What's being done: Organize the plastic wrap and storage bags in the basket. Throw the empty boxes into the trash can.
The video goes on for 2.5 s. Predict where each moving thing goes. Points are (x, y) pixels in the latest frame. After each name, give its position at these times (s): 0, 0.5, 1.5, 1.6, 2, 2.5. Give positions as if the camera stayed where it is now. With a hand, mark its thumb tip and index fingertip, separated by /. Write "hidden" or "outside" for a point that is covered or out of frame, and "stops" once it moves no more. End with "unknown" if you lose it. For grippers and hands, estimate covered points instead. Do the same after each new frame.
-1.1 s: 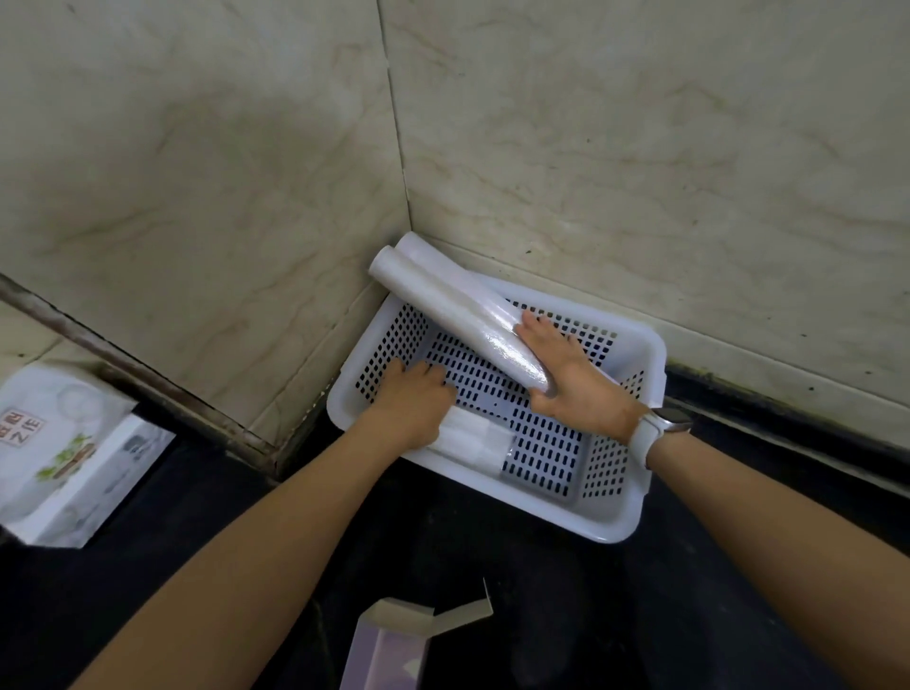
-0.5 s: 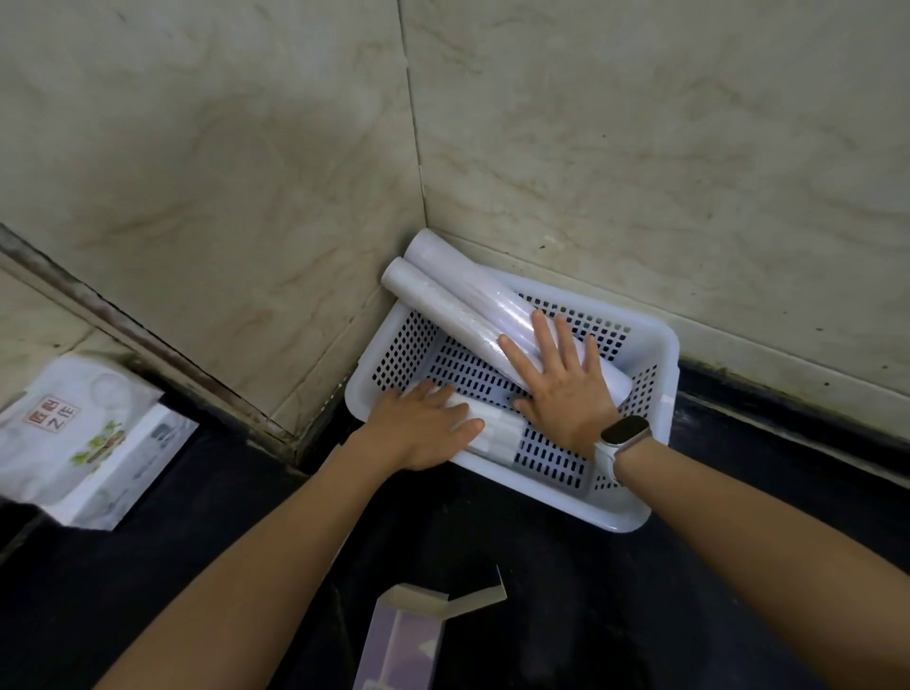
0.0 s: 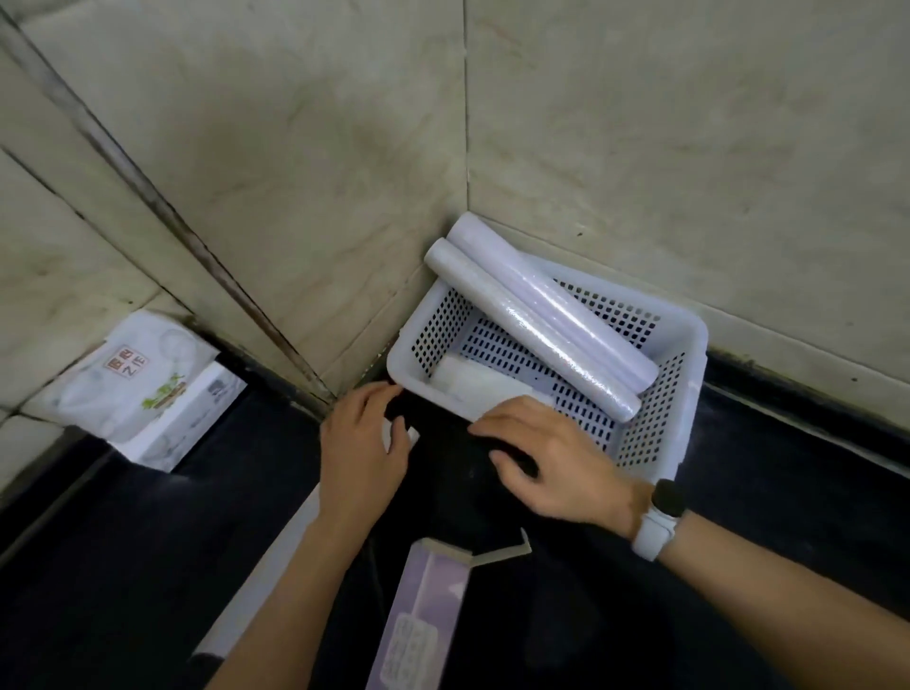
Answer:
purple cardboard box: (421, 626) (405, 654) outside hidden hidden hidden
left hand: (396, 418)/(393, 385) (324, 558)/(288, 495) unknown
right hand: (492, 449)/(468, 421) (442, 632)/(394, 588) unknown

